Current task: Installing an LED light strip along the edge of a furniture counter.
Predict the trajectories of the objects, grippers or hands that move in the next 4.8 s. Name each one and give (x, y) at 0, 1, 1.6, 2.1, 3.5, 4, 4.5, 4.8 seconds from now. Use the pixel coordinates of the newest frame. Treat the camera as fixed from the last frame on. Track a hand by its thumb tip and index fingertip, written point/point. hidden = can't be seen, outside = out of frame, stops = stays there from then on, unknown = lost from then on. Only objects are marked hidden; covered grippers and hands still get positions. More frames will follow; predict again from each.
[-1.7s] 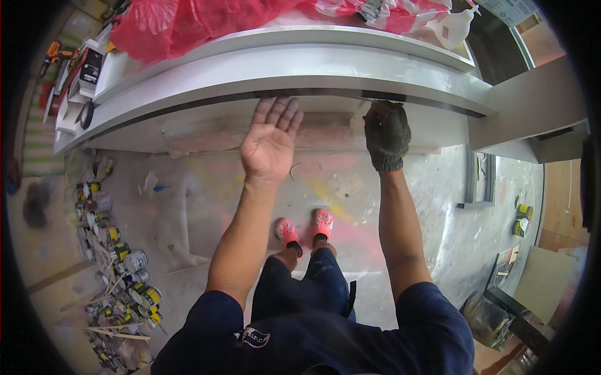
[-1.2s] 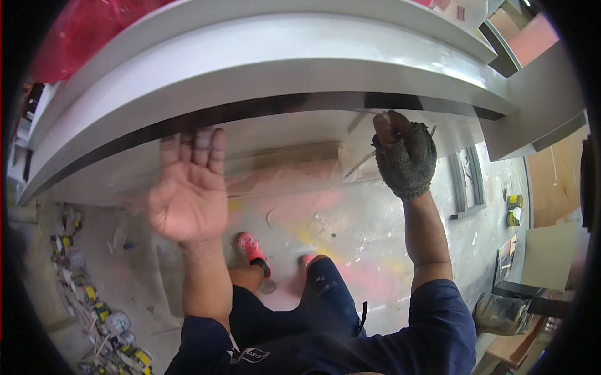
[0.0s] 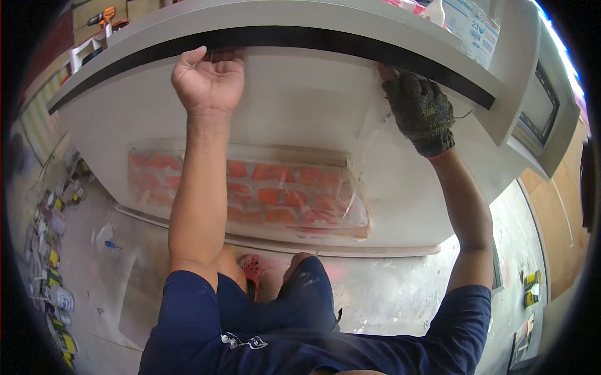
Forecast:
thin white LED light strip: (368, 141) (367, 152) (368, 153) (368, 147) (367, 135) (370, 137) (379, 150) (382, 153)
left hand: (199, 47)/(210, 29) (155, 46)/(163, 37) (194, 38)/(207, 30) (230, 30)/(250, 15) (291, 25)/(308, 20) (313, 25)/(331, 20) (327, 23)/(342, 20) (332, 25)/(343, 20)
right hand: (393, 87)/(381, 61) (394, 87)/(384, 65) (395, 83)/(386, 60) (398, 87)/(387, 64) (398, 93)/(384, 61) (403, 96)/(388, 62) (405, 101)/(393, 68) (406, 100)/(395, 66)

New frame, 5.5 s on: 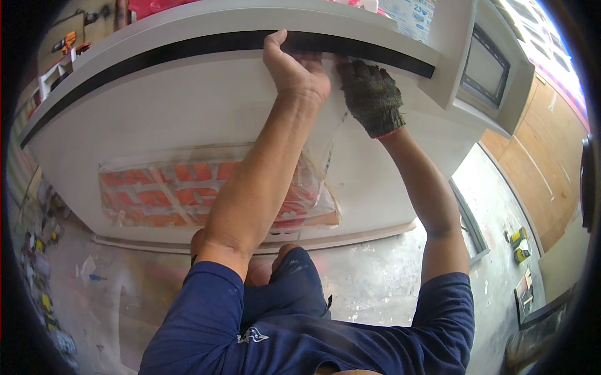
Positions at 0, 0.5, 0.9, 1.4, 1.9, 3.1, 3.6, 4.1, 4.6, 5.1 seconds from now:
thin white LED light strip: (335, 138) (340, 136) (339, 137) (338, 140) (334, 141) (321, 160) (337, 142) (331, 136) (331, 132) (335, 124)
left hand: (282, 29)/(289, 24) (290, 32)/(293, 23) (283, 36)/(288, 23) (244, 36)/(255, 22) (250, 33)/(273, 20) (74, 93)/(102, 66) (91, 83)/(114, 66) (167, 56)/(206, 35) (247, 45)/(294, 24) (175, 55)/(223, 31)
right hand: (348, 81)/(340, 50) (346, 79)/(340, 55) (346, 80)/(341, 58) (346, 80)/(340, 58) (349, 80)/(339, 60) (363, 81)/(357, 59) (346, 95)/(340, 66) (358, 167)/(382, 140) (361, 227)/(378, 211) (341, 236)/(355, 215)

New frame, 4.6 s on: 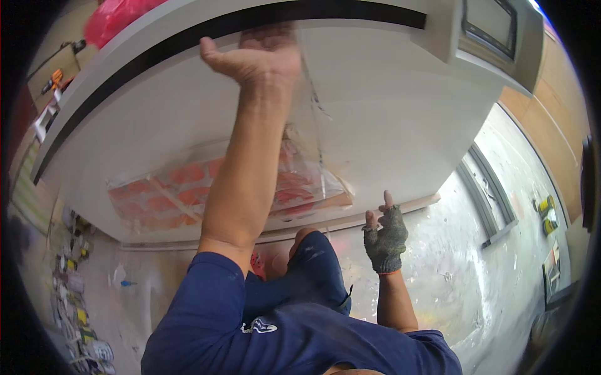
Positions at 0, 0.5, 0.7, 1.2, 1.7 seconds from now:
thin white LED light strip: (316, 112) (321, 102) (313, 128) (96, 90) (79, 81)
left hand: (200, 43)/(248, 5) (134, 76)/(178, 36) (115, 95)/(147, 51) (68, 148)/(87, 108) (65, 154)/(84, 129)
right hand: (369, 212)/(387, 192) (349, 223)/(362, 198) (308, 235)/(311, 202) (237, 265)/(222, 233) (277, 281)/(274, 249)

